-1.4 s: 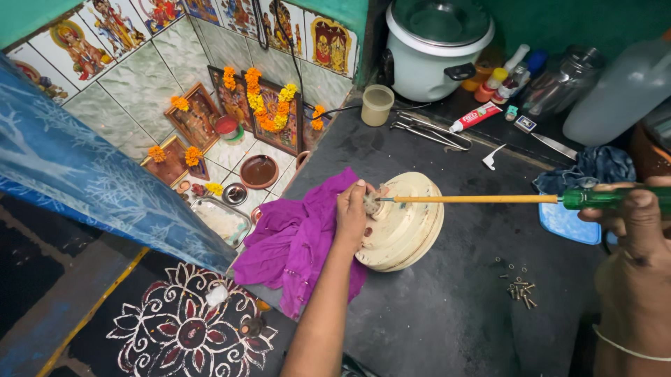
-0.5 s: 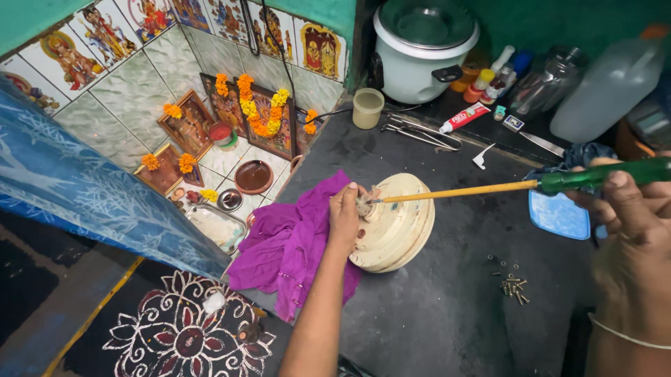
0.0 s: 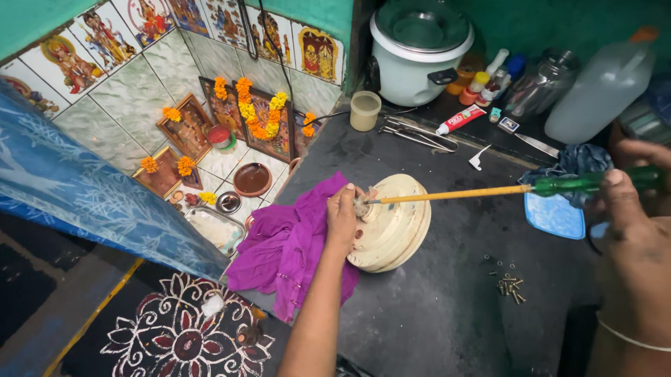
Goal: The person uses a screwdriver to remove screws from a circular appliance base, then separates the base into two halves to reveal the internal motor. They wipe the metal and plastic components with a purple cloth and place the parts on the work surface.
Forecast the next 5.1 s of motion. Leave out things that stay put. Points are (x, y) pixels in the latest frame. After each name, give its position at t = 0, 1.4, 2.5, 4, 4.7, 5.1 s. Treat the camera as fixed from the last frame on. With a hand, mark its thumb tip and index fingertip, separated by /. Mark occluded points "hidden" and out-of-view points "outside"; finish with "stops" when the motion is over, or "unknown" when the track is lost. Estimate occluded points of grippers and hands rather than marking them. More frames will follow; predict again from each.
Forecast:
green-handled screwdriver with yellow shaft: (514, 190) (519, 191) (528, 200) (544, 217) (542, 214) (536, 216)
cream round motor cover with center hole: (386, 222) (387, 220) (388, 224) (398, 231) stops
cream motor base with copper coils: (416, 242) (416, 243) (416, 248) (422, 263) stops
small gray plastic connector: (361, 207) (362, 206) (366, 208) (378, 211) stops
left hand: (349, 186)/(362, 201) (349, 185)/(363, 199) (355, 186)/(368, 201) (371, 192)/(381, 206) stops
right hand: (614, 182)/(632, 161) (606, 178)/(653, 151) (568, 205)/(597, 178) (593, 226)/(625, 197) (623, 208)/(604, 206) (606, 224)/(630, 201)

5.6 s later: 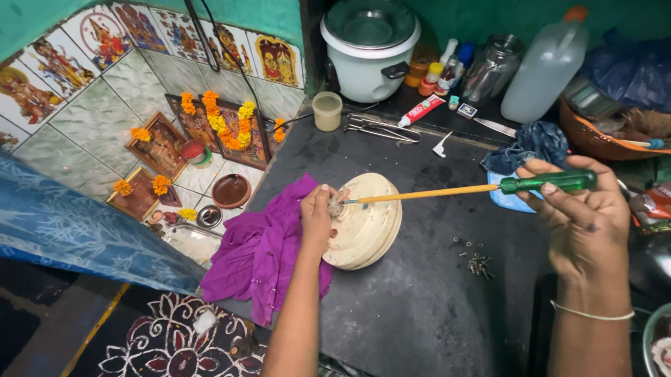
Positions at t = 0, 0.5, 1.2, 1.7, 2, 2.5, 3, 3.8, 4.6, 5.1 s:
green-handled screwdriver with yellow shaft: (472, 190) (476, 188) (478, 193) (480, 198) (481, 200) (490, 198) (495, 203) (495, 216) (474, 215) (465, 225)
cream round motor cover with center hole: (360, 220) (363, 221) (363, 221) (363, 221) (365, 222) (372, 224) (374, 226) (380, 233) stops
cream motor base with copper coils: (387, 244) (390, 245) (391, 245) (391, 245) (392, 246) (395, 254) (394, 262) (383, 278) (390, 274) (389, 276)
small gray plastic connector: (337, 205) (338, 205) (340, 204) (341, 205) (342, 206) (352, 208) (355, 210) (376, 213) (379, 218) (378, 219)
left hand: (324, 187)/(337, 198) (327, 187)/(341, 199) (329, 187)/(341, 198) (330, 187)/(343, 199) (331, 187)/(345, 199) (343, 189)/(354, 202) (347, 191)/(357, 203) (392, 210)/(383, 215) (382, 229)/(368, 207) (369, 229)/(371, 207)
right hand: (555, 187)/(575, 167) (564, 178)/(596, 160) (563, 173)/(577, 164) (562, 184)/(569, 180) (570, 193)/(576, 185) (573, 183)/(606, 166) (575, 189)/(599, 181) (577, 214)/(582, 205) (554, 212)/(549, 213) (552, 219)/(552, 212)

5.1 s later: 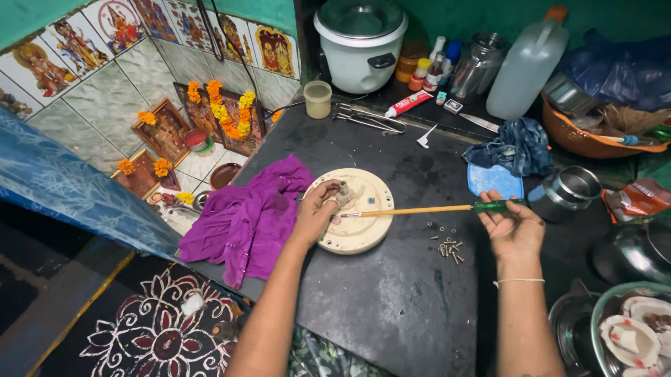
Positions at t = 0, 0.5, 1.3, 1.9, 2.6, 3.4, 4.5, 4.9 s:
green-handled screwdriver with yellow shaft: (432, 209) (433, 248) (345, 259) stops
cream motor base with copper coils: (351, 249) (346, 252) hidden hidden hidden (337, 251) (345, 250) (348, 250)
small gray plastic connector: (345, 196) (344, 199) (349, 203) (348, 204) (348, 204) (376, 211) (438, 208) (440, 212)
left hand: (336, 204)/(340, 183) (333, 208)/(337, 185) (333, 208)/(334, 183) (333, 208)/(335, 183) (335, 211)/(335, 185) (327, 206)/(335, 184) (310, 199)/(311, 178) (299, 210)/(301, 197)
right hand: (511, 205)/(512, 200) (490, 206)/(496, 199) (354, 205)/(358, 205) (348, 205)/(351, 200) (344, 207)/(353, 194) (362, 221)/(374, 202) (436, 224)/(440, 199) (417, 213)/(419, 200)

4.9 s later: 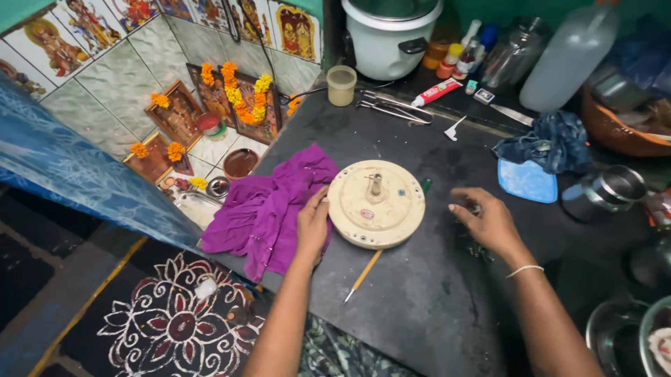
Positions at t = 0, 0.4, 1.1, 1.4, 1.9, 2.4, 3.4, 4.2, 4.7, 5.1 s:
green-handled screwdriver with yellow shaft: (376, 254) (374, 256) (436, 224) (459, 216) stops
cream round motor cover with center hole: (376, 201) (375, 202) (372, 202) (373, 201) (375, 202) (375, 201) (371, 228) (395, 236) (391, 215) (398, 214)
cream motor base with copper coils: (376, 245) (372, 245) (369, 245) (372, 246) hidden hidden (409, 216) (400, 199) (391, 188) (380, 193)
left hand: (327, 202)/(328, 189) (331, 205)/(327, 190) (338, 209)/(341, 181) (383, 208)/(373, 185) (388, 196)/(382, 189) (378, 181)/(373, 171) (354, 192)/(384, 190) (362, 175)/(358, 166) (349, 182)/(351, 169) (399, 219)/(387, 181)
right hand: (453, 210)/(454, 197) (368, 297)/(361, 266) (430, 240)/(428, 230) (402, 212)/(418, 189) (403, 214)/(422, 191) (398, 206)/(401, 215) (445, 185)/(431, 193) (443, 190)/(425, 188) (435, 187)/(415, 185) (425, 193)/(420, 180)

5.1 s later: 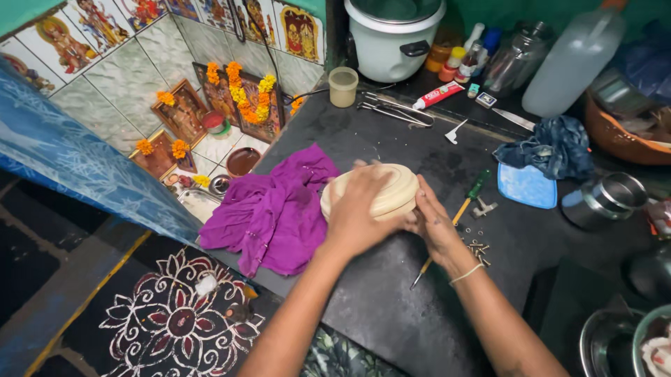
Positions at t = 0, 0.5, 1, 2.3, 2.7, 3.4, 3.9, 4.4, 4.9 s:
cream round motor cover with center hole: (393, 213) (376, 181) (339, 171) (369, 222) (386, 257) (386, 261) (385, 263) (385, 238) (385, 213)
cream motor base with copper coils: (375, 191) (363, 170) (326, 155) (368, 192) (399, 214) (390, 212) (394, 214) (395, 220) (390, 231)
left hand: (394, 217)/(382, 179) (372, 193)/(363, 152) (335, 167)/(325, 136) (323, 190)/(322, 184) (362, 193)/(355, 177) (353, 195)/(348, 180) (343, 192)/(352, 185) (338, 194)/(357, 188) (338, 205)/(351, 206)
right hand: (421, 191)/(417, 179) (375, 255)/(373, 246) (368, 245)/(372, 244) (405, 177)/(398, 181) (438, 211)/(427, 195) (432, 198)/(429, 183) (438, 198)/(428, 189) (437, 195)/(423, 194) (425, 204)/(423, 194)

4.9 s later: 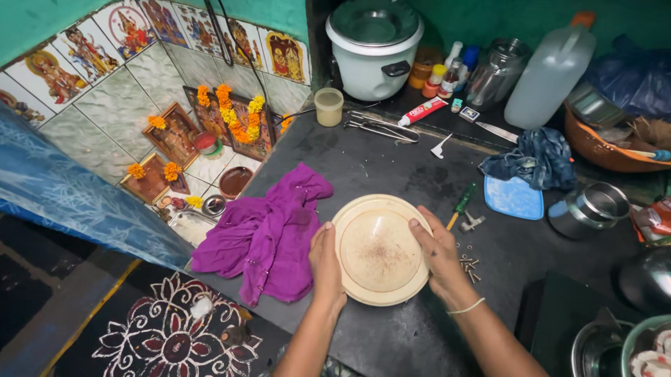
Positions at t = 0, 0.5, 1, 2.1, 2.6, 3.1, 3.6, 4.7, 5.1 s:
cream round motor cover with center hole: (374, 231) (373, 206) (354, 212) (374, 219) (363, 228) (371, 233) (380, 256) (427, 184) (406, 168)
cream motor base with copper coils: (381, 249) (381, 260) (387, 258) (369, 261) (360, 277) (380, 285) (383, 310) (379, 267) (379, 267)
purple cloth: (265, 235) (265, 235) (265, 235) (265, 235) (265, 235) (265, 235) (265, 235) (265, 235) (229, 246)
left hand: (328, 226)/(341, 226) (331, 235)/(347, 238) (341, 228)/(351, 238) (322, 222)/(338, 225) (315, 233)/(333, 228) (319, 235)/(336, 229) (333, 235)/(341, 236) (350, 187)/(345, 175) (294, 234)/(282, 219)
right hand: (414, 221)/(411, 211) (407, 227)/(403, 231) (417, 218)/(411, 231) (392, 262)/(396, 247) (389, 272)/(389, 270) (427, 221)/(418, 220) (418, 223)/(403, 228) (480, 174)/(482, 154) (412, 174)/(426, 153)

